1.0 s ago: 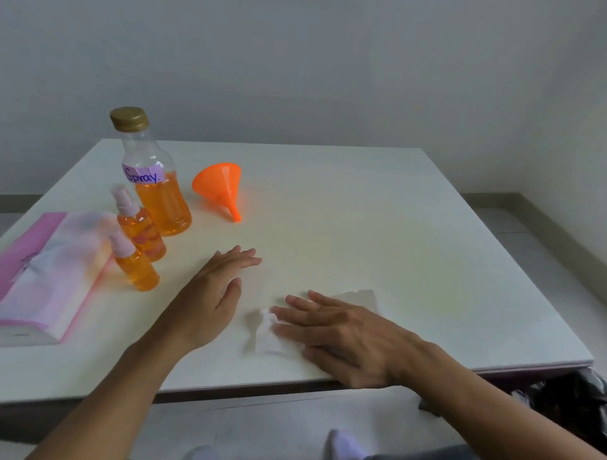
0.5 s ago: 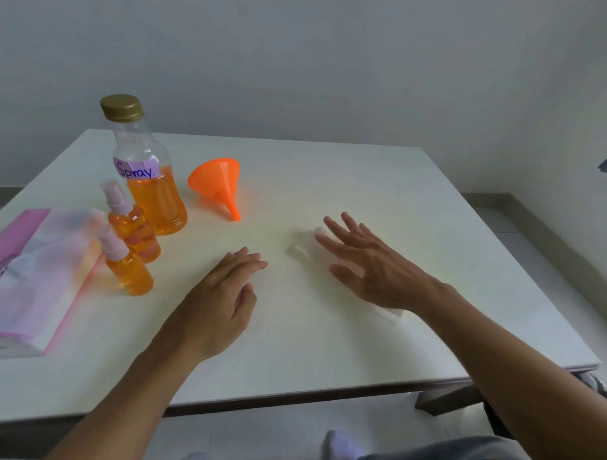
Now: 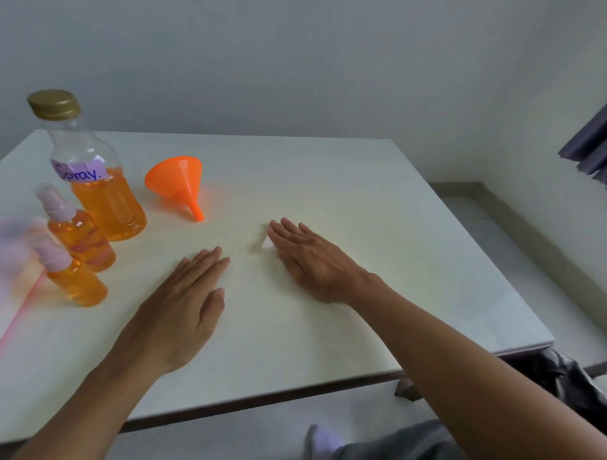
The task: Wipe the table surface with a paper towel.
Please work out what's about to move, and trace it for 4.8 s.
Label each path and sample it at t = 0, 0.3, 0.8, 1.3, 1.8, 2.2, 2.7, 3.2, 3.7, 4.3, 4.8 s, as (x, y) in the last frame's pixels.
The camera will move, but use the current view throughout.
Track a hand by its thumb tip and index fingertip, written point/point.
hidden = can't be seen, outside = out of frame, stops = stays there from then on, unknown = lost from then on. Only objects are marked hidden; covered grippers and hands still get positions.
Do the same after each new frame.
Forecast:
white paper towel: (270, 244) (316, 233) (383, 216) (414, 223) (284, 237) (395, 220) (404, 240) (253, 224) (394, 207) (388, 229) (239, 215)
right hand: (293, 248)/(282, 225) (397, 229)/(391, 222) (385, 244)/(375, 222) (441, 257)/(418, 225) (320, 281)/(292, 238) (382, 258)/(382, 227) (424, 279)/(409, 235) (282, 266)/(256, 228) (390, 233)/(384, 222) (420, 267)/(391, 228) (280, 251)/(248, 221)

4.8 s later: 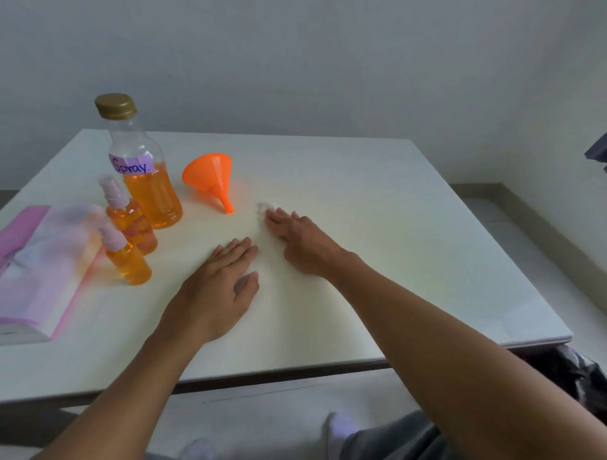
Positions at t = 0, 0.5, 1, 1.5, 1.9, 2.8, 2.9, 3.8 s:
white paper towel: (266, 209) (428, 213) (270, 236) (338, 221) (447, 229) (346, 190) (292, 197) (544, 263)
left hand: (254, 270)/(256, 240) (255, 270)/(255, 241) (253, 271)/(254, 241) (253, 272)/(253, 243) (252, 271)/(254, 243) (251, 269)/(255, 242) (250, 268)/(254, 243) (408, 288)/(406, 260)
right hand: (303, 243)/(273, 214) (442, 250)/(427, 229) (326, 270)/(284, 242) (344, 258)/(343, 221) (448, 267)/(446, 237) (337, 220)/(337, 198) (306, 232)/(293, 204) (584, 303)/(565, 264)

